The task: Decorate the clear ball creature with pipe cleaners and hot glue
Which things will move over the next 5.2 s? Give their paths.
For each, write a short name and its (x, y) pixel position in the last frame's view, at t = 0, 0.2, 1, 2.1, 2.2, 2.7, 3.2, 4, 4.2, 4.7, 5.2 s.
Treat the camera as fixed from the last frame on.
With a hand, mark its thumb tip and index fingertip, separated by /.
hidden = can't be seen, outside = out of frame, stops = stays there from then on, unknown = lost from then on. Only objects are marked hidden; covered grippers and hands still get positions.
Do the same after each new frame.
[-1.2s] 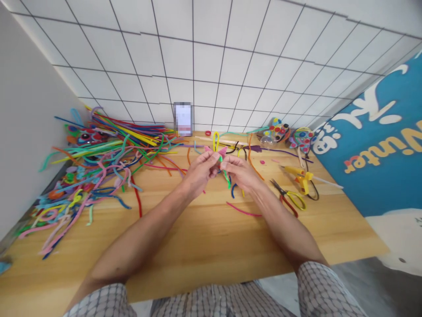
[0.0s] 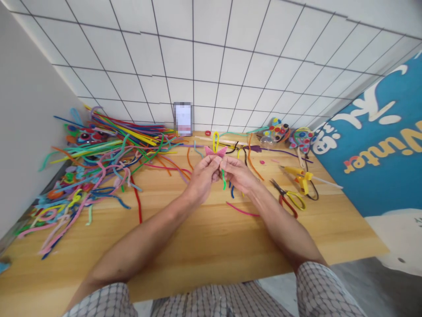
green pipe cleaner: (223, 176) (229, 171) (231, 176) (225, 168) (227, 169) (224, 169) (227, 173) (224, 173) (225, 161) (222, 172) (227, 173)

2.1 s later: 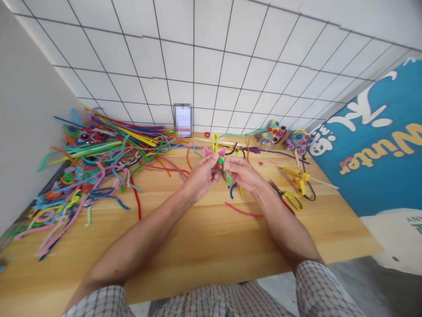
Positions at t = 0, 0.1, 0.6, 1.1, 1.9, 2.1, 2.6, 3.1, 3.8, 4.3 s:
green pipe cleaner: (225, 168) (226, 170) (224, 170) (226, 173) (224, 174) (224, 162) (221, 173) (227, 173) (226, 173) (220, 161)
left hand: (225, 153)/(220, 163) (226, 155)/(220, 162) (225, 155)/(220, 163) (229, 160)/(220, 165) (226, 156)/(219, 165) (227, 155)/(222, 163) (226, 156)/(218, 166) (229, 162)/(220, 166) (229, 163)/(220, 167) (225, 157)/(218, 162)

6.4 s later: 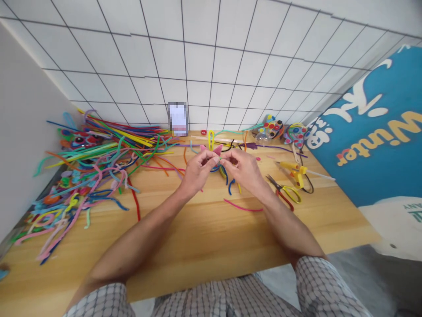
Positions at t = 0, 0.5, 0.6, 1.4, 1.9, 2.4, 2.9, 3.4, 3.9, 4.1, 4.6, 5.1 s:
green pipe cleaner: (220, 162) (220, 161) (219, 162) (219, 159) (221, 160) (216, 157) (216, 156) (227, 164) (237, 182) (231, 185) (225, 186) (228, 191)
left hand: (221, 158)/(217, 163) (220, 159)/(218, 164) (218, 157)/(216, 163) (218, 155)/(217, 162) (220, 157)/(220, 161) (217, 152)/(215, 160) (216, 153)/(213, 160) (225, 163)/(222, 168) (239, 182)/(232, 186) (233, 183)/(228, 187) (225, 186)/(222, 189) (227, 190)/(225, 194)
right hand: (221, 160)/(222, 164) (221, 160)/(220, 164) (220, 160)/(219, 163) (222, 158)/(220, 162) (219, 159)/(222, 163) (219, 158)/(218, 157) (215, 161)/(217, 154) (226, 167)/(226, 157) (239, 185)/(237, 182) (233, 186)/(231, 184) (226, 190)/(225, 184) (228, 193)/(227, 190)

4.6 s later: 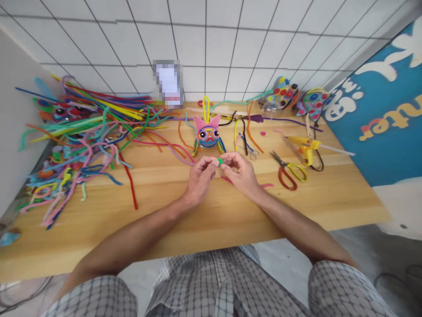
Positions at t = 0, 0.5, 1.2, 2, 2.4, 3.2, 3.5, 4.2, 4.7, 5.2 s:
green pipe cleaner: (220, 161) (224, 168) (223, 166) (224, 170) (221, 168) stops
left hand: (220, 161)/(218, 165) (223, 166)/(221, 170) (223, 165)/(220, 169) (225, 170)/(222, 173) (222, 167)/(219, 169) (223, 166)/(219, 168) (221, 166)/(218, 170) (220, 165)/(216, 168) (221, 166)/(218, 169) (224, 164)/(220, 165)
right hand: (221, 165)/(221, 160) (225, 170)/(224, 166) (222, 168)/(224, 165) (222, 172)/(224, 168) (220, 169)/(223, 168) (221, 168)/(224, 161) (220, 169)/(221, 168) (220, 167)/(221, 165) stops

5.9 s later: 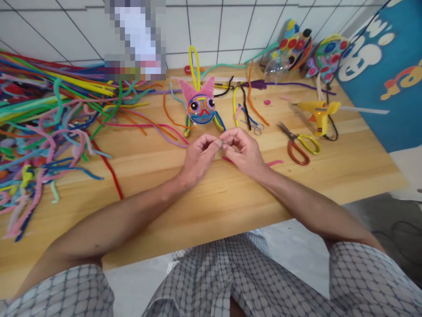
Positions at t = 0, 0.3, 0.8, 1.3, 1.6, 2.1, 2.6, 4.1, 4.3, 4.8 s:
yellow hot glue gun: (320, 112) (320, 112) (320, 112) (320, 112) (320, 112) (320, 112) (320, 112) (269, 119) (268, 121) (266, 123)
right hand: (220, 146)/(221, 141) (223, 143)/(225, 138) (223, 142)/(227, 136) (222, 142)/(226, 136) (221, 144)/(226, 138) (221, 144)/(226, 140) (279, 129)/(281, 127) (257, 132)/(263, 133) stops

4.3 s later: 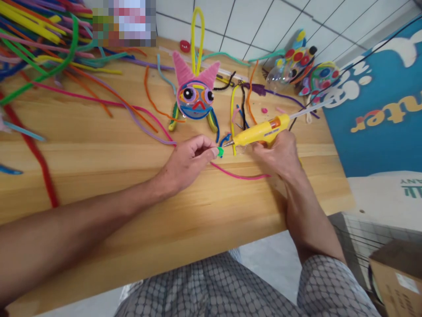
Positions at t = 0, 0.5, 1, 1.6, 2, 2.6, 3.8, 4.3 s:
green pipe cleaner: (220, 152) (221, 152) (221, 153) (220, 153) (221, 153) (220, 151) (216, 146) (218, 134)
yellow hot glue gun: (265, 131) (263, 132) (263, 133) (262, 133) (262, 132) (264, 132) (319, 122) (320, 125)
left hand: (219, 152)/(214, 155) (220, 152)/(213, 156) (218, 153)/(214, 156) (218, 152)/(214, 156) (218, 152)/(215, 156) (216, 151)/(214, 154) (218, 147)/(211, 151) (218, 131)/(207, 136)
right hand: (252, 142)/(257, 144) (253, 144)/(256, 145) (253, 144)/(257, 145) (255, 144)/(256, 146) (254, 144)/(257, 146) (255, 144)/(257, 145) (311, 125)/(313, 127) (298, 139)/(303, 140)

